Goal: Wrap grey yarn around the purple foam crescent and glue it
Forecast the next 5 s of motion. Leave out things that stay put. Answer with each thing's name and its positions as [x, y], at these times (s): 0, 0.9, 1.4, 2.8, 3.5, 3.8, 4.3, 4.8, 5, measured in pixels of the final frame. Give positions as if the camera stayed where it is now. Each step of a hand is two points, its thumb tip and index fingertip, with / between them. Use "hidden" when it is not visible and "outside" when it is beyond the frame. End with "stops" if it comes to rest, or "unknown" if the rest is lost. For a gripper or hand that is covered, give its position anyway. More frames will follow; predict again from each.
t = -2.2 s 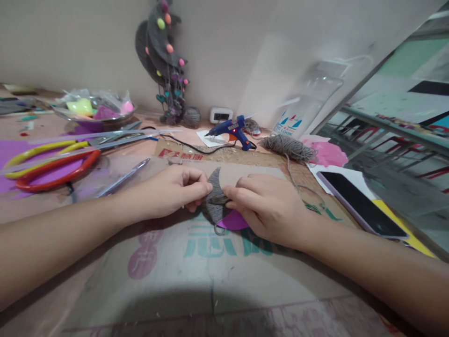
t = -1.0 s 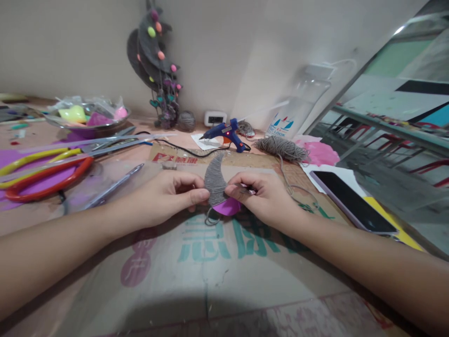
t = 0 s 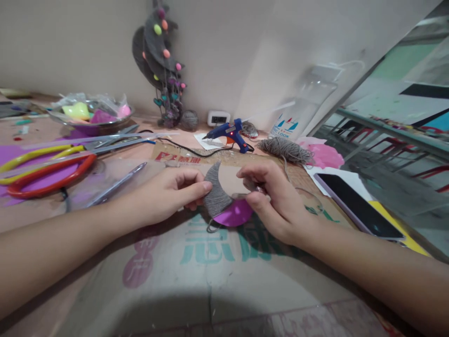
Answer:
small metal thread snips: [247, 190] [230, 200] [229, 199] [228, 197] [228, 199] [227, 199] [226, 198] [229, 200] [229, 200]
right hand: [241, 193]/[237, 176] [232, 200]/[231, 198] [231, 200]/[231, 197] [233, 202]/[231, 198] [231, 201]/[229, 197] [229, 201]/[230, 198] [229, 202]/[229, 199] [232, 200]/[229, 195] [231, 199]/[228, 196]

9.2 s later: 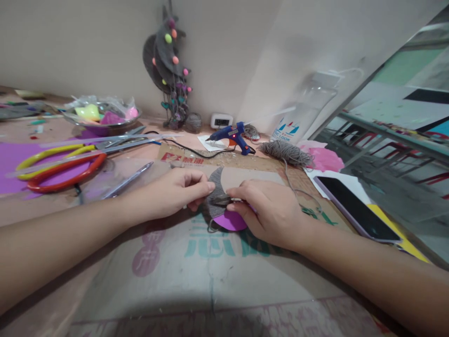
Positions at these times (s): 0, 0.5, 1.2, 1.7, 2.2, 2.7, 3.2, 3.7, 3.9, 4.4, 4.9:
purple foam crescent wrapped in grey yarn: [217, 200] [216, 200] [219, 196] [221, 188] [221, 188] [219, 190] [217, 195] stops
small metal thread snips: [230, 200] [227, 201] [245, 196] [245, 196] [244, 195] [244, 197] [242, 190] [231, 197] [231, 196] [230, 197] [235, 193]
left hand: [216, 184]/[201, 200] [216, 184]/[201, 201] [215, 181]/[203, 195] [215, 187]/[209, 202] [214, 188]/[211, 200] [209, 182]/[208, 197] [216, 181]/[204, 194] stops
right hand: [232, 203]/[231, 197] [230, 205]/[229, 200] [235, 199]/[230, 187] [244, 198]/[237, 198] [241, 197]/[238, 199] [239, 198]/[236, 201] [237, 200]/[233, 180] [233, 200]/[226, 193] [233, 201]/[227, 194] [232, 202]/[228, 195] [234, 199]/[231, 189]

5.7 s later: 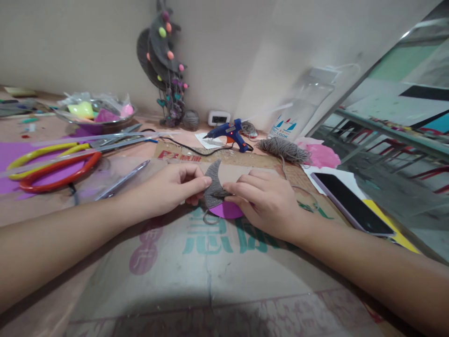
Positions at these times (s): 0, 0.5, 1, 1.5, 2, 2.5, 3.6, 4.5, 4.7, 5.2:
purple foam crescent wrapped in grey yarn: [213, 194] [213, 193] [212, 193] [214, 185] [217, 183] [217, 184] [216, 185] [212, 193] stops
small metal thread snips: [227, 194] [224, 196] [220, 194] [244, 188] [247, 185] [247, 186] [247, 187] [233, 189] [237, 191] [228, 191]
right hand: [230, 195]/[226, 191] [227, 197]/[224, 191] [227, 197]/[223, 193] [239, 189]/[228, 183] [238, 187]/[234, 192] [234, 186]/[233, 193] [235, 186]/[235, 192] [233, 191]/[230, 180] [232, 198]/[229, 185] [228, 195]/[227, 189]

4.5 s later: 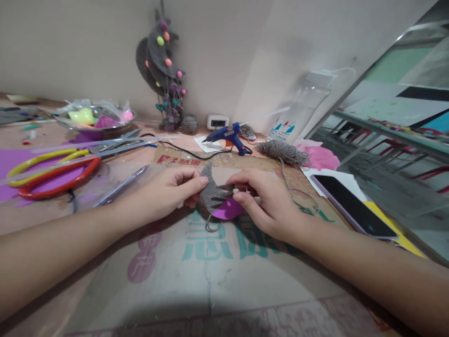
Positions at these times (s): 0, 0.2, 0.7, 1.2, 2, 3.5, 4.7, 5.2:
small metal thread snips: [232, 193] [236, 195] [227, 195] [222, 201] [218, 202] [232, 192] [243, 198] [231, 196]
right hand: [232, 195]/[229, 185] [231, 202]/[228, 190] [226, 199]/[226, 193] [221, 205]/[222, 198] [222, 207]/[221, 201] [231, 200]/[224, 187] [225, 194]/[228, 201] [232, 202]/[227, 190]

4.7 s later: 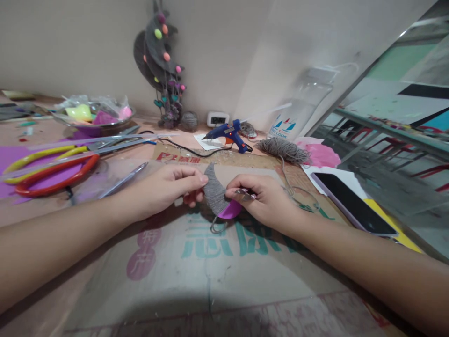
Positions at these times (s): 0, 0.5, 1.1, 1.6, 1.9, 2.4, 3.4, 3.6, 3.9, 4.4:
small metal thread snips: [243, 195] [231, 193] [224, 199] stops
right hand: [225, 192]/[228, 198] [232, 199]/[227, 187] [228, 201]/[225, 196] [225, 204]/[223, 198] stops

